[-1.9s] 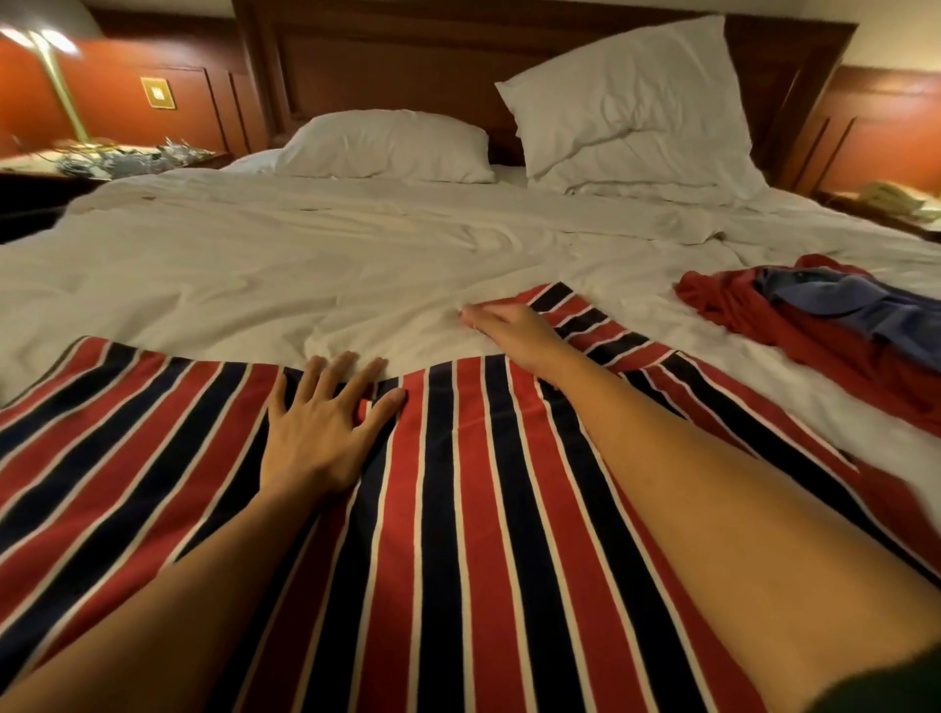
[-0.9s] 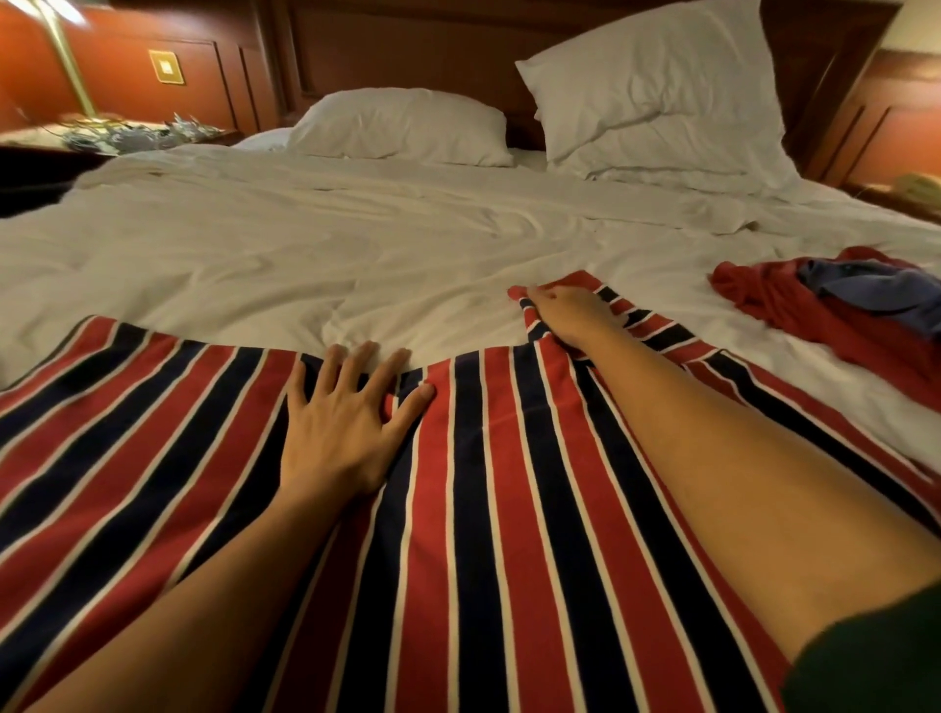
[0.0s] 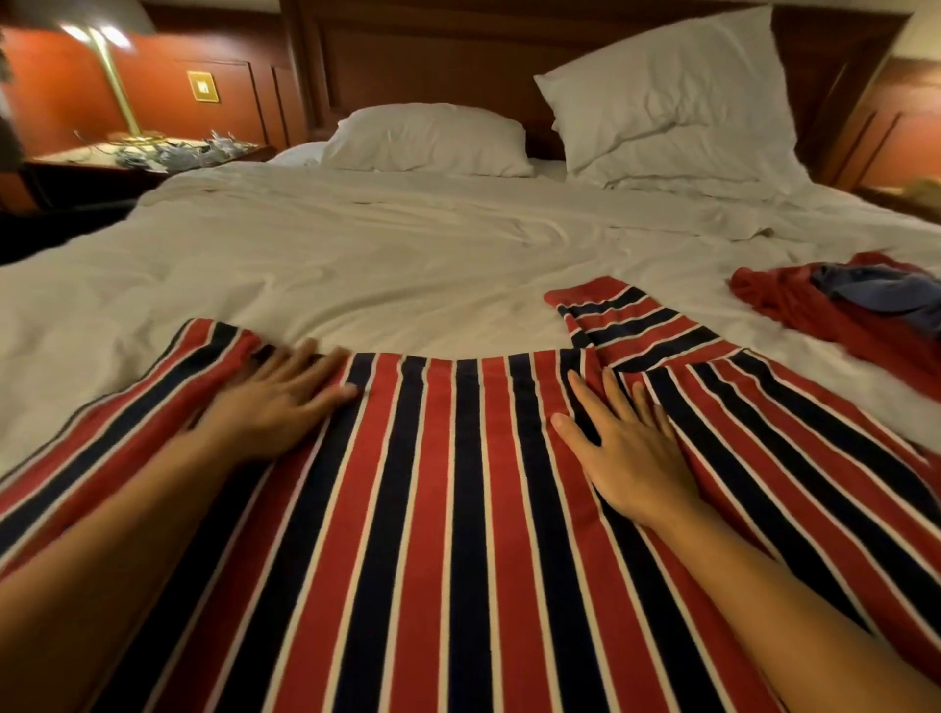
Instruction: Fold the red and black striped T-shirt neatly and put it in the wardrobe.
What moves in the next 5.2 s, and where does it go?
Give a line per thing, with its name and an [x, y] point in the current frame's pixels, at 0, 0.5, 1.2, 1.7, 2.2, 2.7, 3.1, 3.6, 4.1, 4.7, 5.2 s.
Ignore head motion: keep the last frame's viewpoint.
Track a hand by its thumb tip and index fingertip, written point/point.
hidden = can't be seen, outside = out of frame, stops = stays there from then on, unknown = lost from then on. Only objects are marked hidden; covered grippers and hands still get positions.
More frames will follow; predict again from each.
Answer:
red and black striped T-shirt: [470, 551] [460, 547] [458, 564] [453, 574] [466, 614] outside hidden hidden [521, 649] [513, 592] [510, 570]
left hand: [346, 395]/[347, 351] [301, 325]/[262, 324] [313, 328]/[301, 298] [285, 341]/[242, 315] [377, 455]/[361, 392] outside unknown
right hand: [559, 413]/[576, 367] [560, 413]/[579, 364] [564, 415]/[580, 367] [562, 414]/[581, 368] [575, 444]/[598, 399] outside unknown

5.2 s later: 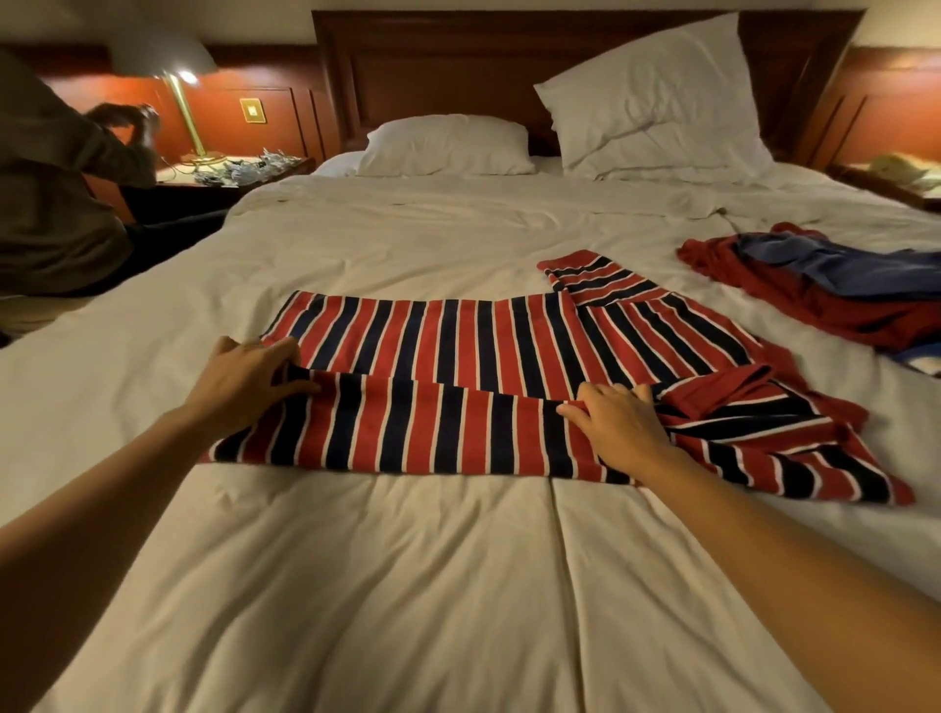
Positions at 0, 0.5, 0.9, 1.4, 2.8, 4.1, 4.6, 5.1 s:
red and black striped T-shirt: [507, 385] [514, 390] [523, 388] [519, 436] [546, 427] [562, 422] [540, 412] [580, 434]
left hand: [317, 387]/[294, 374] [302, 399]/[240, 382] [264, 391]/[232, 370] [286, 455]/[280, 433] [563, 426]/[543, 399] [551, 421]/[535, 402] [676, 421]/[670, 388] [674, 347]/[678, 356]
right hand: [560, 403]/[582, 414] [771, 441]/[828, 432] [808, 435]/[868, 423] [632, 460]/[633, 434] [708, 454]/[691, 423] [856, 443]/[883, 457] [695, 401]/[681, 361] [736, 356]/[737, 367]

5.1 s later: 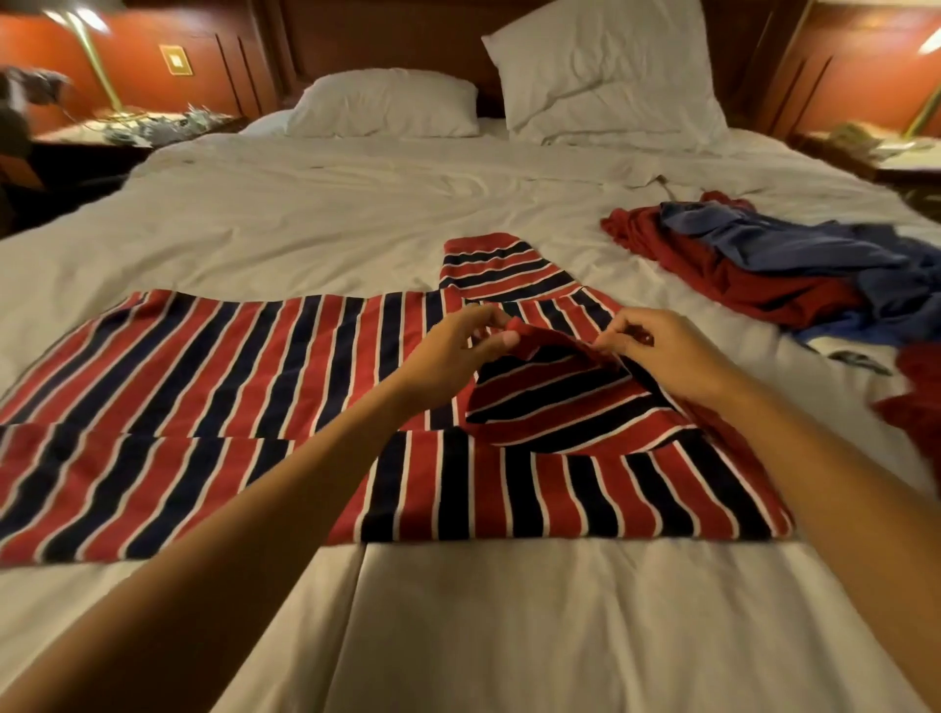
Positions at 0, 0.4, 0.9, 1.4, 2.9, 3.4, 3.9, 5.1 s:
red and black striped T-shirt: [419, 426] [386, 415] [378, 418] [380, 417] [357, 422] [345, 420] [367, 466] [377, 481]
left hand: [517, 329]/[521, 339] [503, 473]/[496, 447] [505, 432]/[492, 397] [529, 468]/[495, 414] [154, 492]/[154, 422] [70, 445]/[45, 411] [28, 493]/[20, 466] [30, 507]/outside
right hand: [598, 339]/[600, 351] [631, 430]/[634, 421] [620, 408]/[638, 392] [609, 426]/[624, 391] [595, 460]/[662, 409] [623, 449]/[683, 413] [741, 536]/[816, 497] [482, 550]/[527, 483]

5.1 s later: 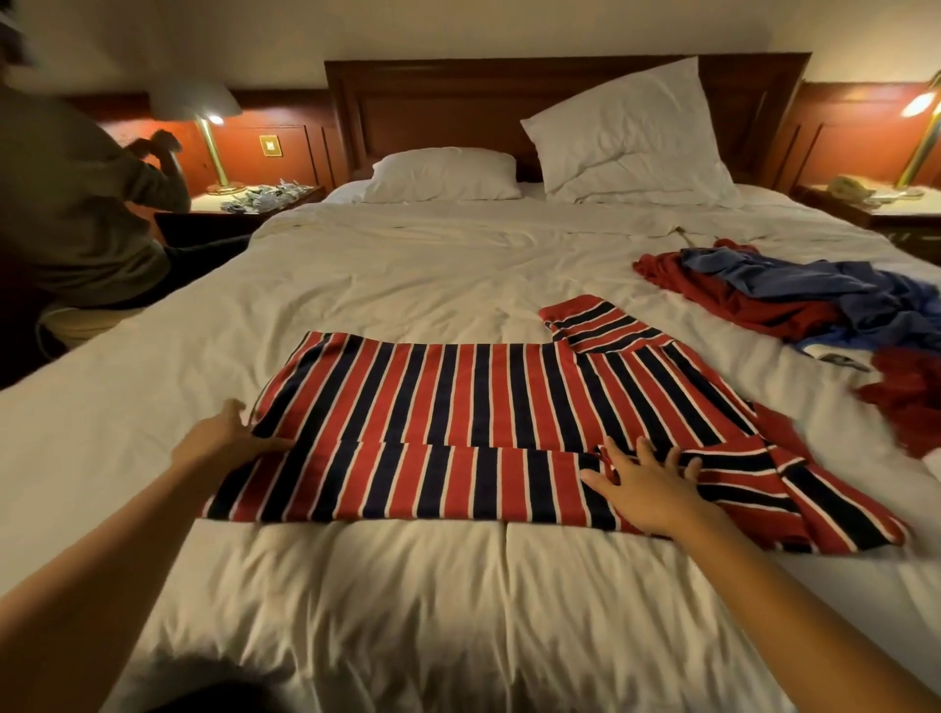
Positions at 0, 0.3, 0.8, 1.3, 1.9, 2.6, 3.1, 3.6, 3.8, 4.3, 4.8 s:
red and black striped T-shirt: [507, 429] [493, 430] [485, 429] [461, 426] [481, 446] [504, 445] [506, 454] [497, 454] [500, 454] [490, 454] [489, 458]
left hand: [294, 442]/[242, 419] [273, 461]/[248, 427] [300, 425]/[257, 436] [372, 397]/[358, 368] [391, 360]/[387, 341] [364, 346]/[358, 347] [336, 426]/[335, 415] [309, 412]/[300, 407] [281, 399]/[261, 398] [252, 422]/[244, 403] [283, 383]/[264, 395]
right hand: [584, 467]/[606, 435] [497, 475]/[500, 439] [456, 477]/[461, 441] [450, 426]/[481, 396] [514, 357]/[529, 331] [595, 358]/[627, 358] [601, 443]/[614, 434] [599, 440]/[633, 449] [555, 452]/[563, 444] [565, 441]/[571, 444] [492, 426]/[509, 396]

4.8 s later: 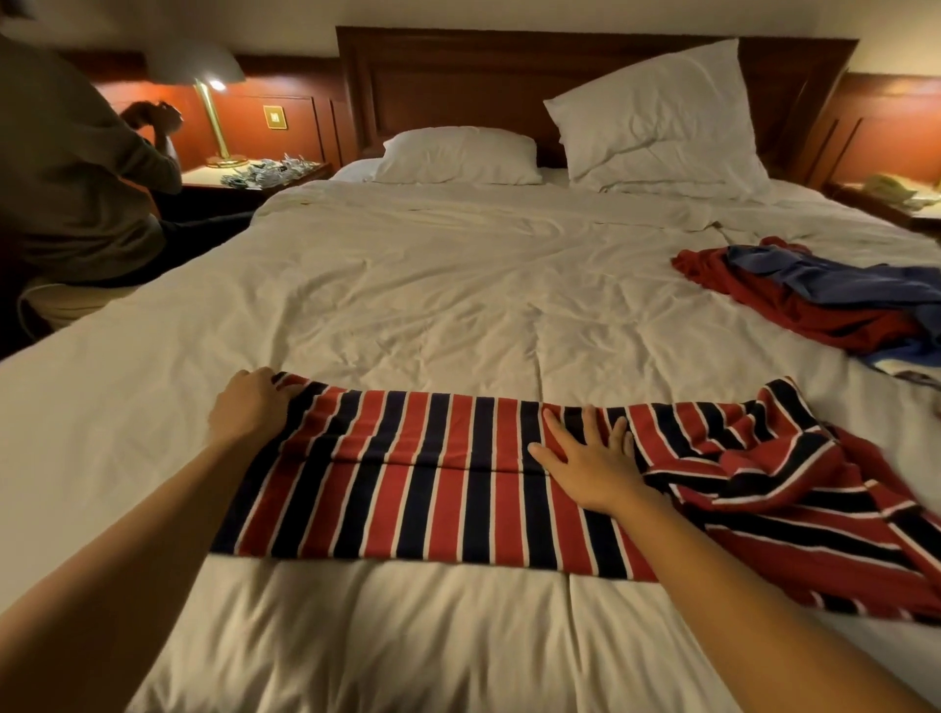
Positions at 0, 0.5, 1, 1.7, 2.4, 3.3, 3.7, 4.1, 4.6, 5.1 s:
red and black striped T-shirt: [529, 479] [522, 481] [547, 484] [597, 489] [572, 471] [558, 477] [561, 473] [571, 481] [564, 475] [563, 476]
left hand: [292, 383]/[270, 397] [382, 429]/[377, 391] [436, 407]/[416, 382] [788, 482]/[750, 473] [725, 433]/[673, 386] [692, 456]/[683, 424] stops
right hand: [535, 443]/[551, 408] [537, 443]/[558, 406] [594, 434]/[602, 437] [810, 449]/[808, 421] [762, 433]/[750, 414] [803, 395]/[818, 394] [841, 412]/[846, 387] [758, 452]/[775, 425] [719, 439]/[717, 406] [750, 432]/[756, 414]

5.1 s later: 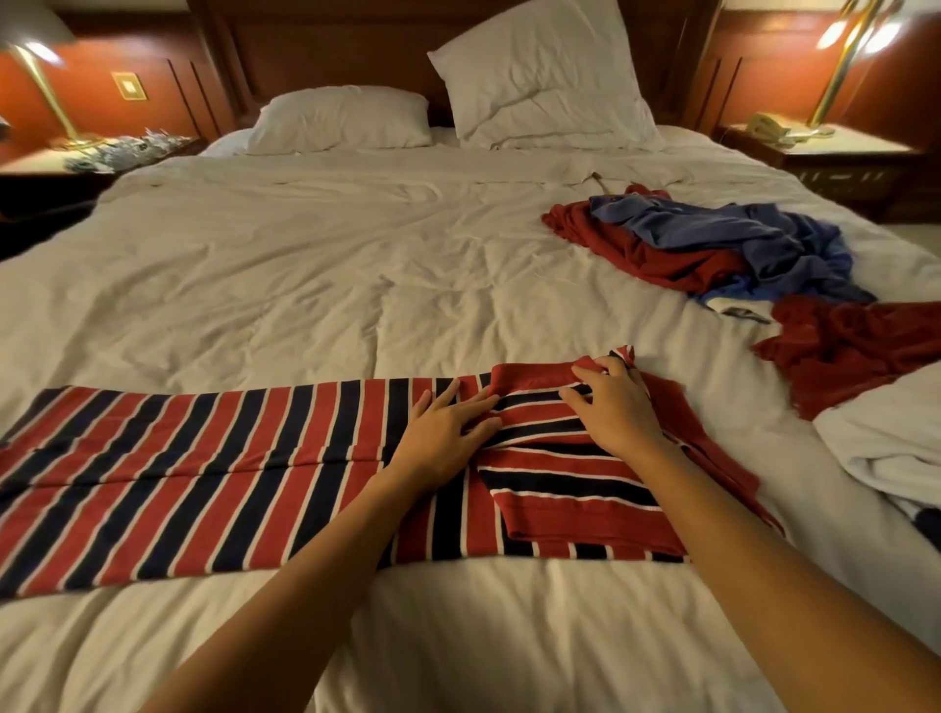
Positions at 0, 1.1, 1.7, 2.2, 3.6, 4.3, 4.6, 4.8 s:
red and black striped T-shirt: [382, 456] [400, 489] [321, 472] [314, 472] [481, 468] [481, 476] [484, 449] [485, 455]
left hand: [498, 416]/[498, 392] [443, 447]/[445, 401] [87, 451]/[85, 409] [82, 411]/[102, 376] [312, 382]/[314, 387] [312, 383]/[300, 364] [331, 421]/[322, 386] [332, 427]/[318, 392]
right hand: [565, 387]/[579, 368] [517, 415]/[532, 384] [306, 490]/[355, 429] [320, 475]/[358, 428] [408, 383]/[452, 375] [426, 385]/[443, 359] [407, 457]/[451, 418] [411, 461]/[430, 419]

